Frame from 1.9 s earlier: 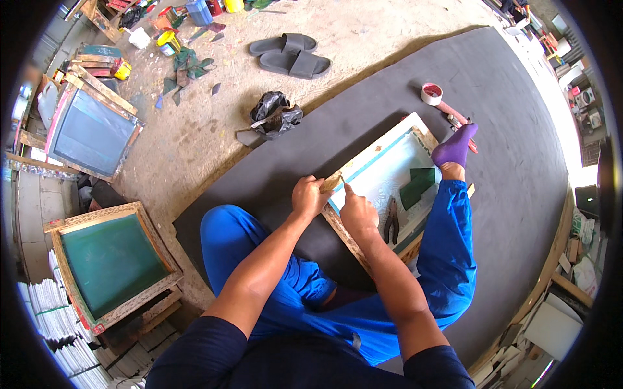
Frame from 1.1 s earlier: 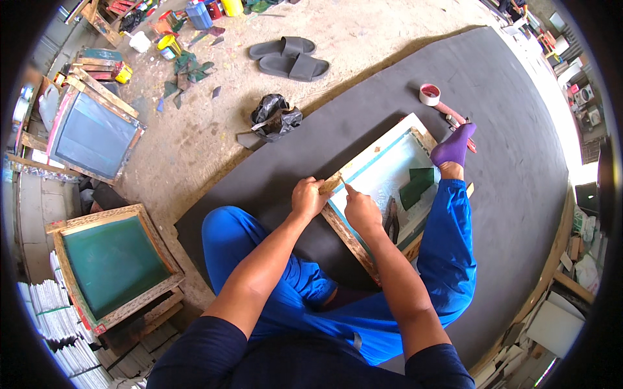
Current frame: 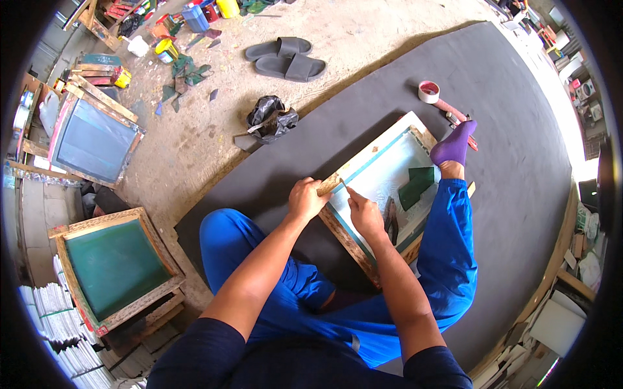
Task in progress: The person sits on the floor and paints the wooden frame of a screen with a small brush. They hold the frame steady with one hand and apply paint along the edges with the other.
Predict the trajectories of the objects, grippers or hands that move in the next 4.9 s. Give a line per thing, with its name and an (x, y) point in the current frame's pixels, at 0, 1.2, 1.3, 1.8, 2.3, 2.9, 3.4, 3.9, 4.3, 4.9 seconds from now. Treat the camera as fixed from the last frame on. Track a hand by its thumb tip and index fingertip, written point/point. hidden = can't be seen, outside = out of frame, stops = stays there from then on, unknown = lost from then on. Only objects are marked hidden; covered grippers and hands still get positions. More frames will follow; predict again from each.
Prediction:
small thin brush tool: (346, 186) (350, 181) (349, 181) (348, 184) (344, 179) (349, 175) (349, 176) (349, 176) (346, 174) (352, 174)
right hand: (351, 201)/(349, 189) (354, 195)/(352, 182) (354, 194)/(351, 182) (353, 197)/(349, 186) (350, 192)/(347, 184) (355, 189)/(352, 178) (352, 189)/(350, 178) (353, 188)/(350, 177) (354, 188)/(351, 177) (355, 182)/(353, 169)

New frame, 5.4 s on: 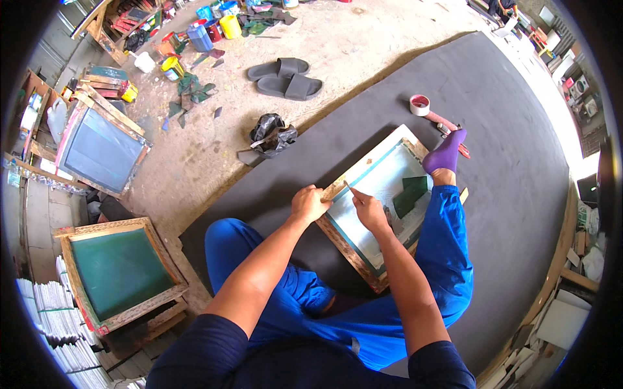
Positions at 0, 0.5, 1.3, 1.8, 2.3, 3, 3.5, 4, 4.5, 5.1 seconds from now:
right hand: (352, 197)/(350, 188) (351, 199)/(349, 189) (347, 194)/(346, 183) (349, 204)/(347, 195) (345, 205)/(344, 194) (345, 201)/(342, 195) (349, 207)/(346, 197) (347, 207)/(344, 197) (342, 202)/(341, 194) (350, 218)/(353, 202)

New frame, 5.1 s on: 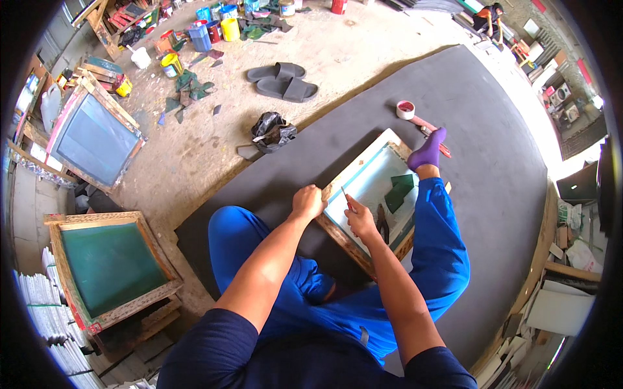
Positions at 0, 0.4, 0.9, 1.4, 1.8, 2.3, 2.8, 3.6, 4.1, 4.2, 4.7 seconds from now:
wooden screen frame with pale blue mesh: (376, 196) (367, 202) stops
small thin brush tool: (346, 194) (339, 198) (333, 204) (329, 207) (328, 201) (327, 204) stops
left hand: (324, 204)/(318, 199) (317, 227)/(308, 220) (318, 225)/(310, 214) (317, 224)/(311, 215) (317, 220)/(311, 209) (316, 221)/(311, 207) (318, 220)/(309, 205) (320, 221)/(314, 205) stops
right hand: (345, 211)/(347, 197) (342, 215)/(343, 199) (340, 219)/(337, 205) (335, 220)/(332, 208) (333, 215)/(331, 204) (332, 218)/(331, 205) (333, 218)/(332, 205) (338, 217)/(335, 206) (339, 219)/(335, 209) stops

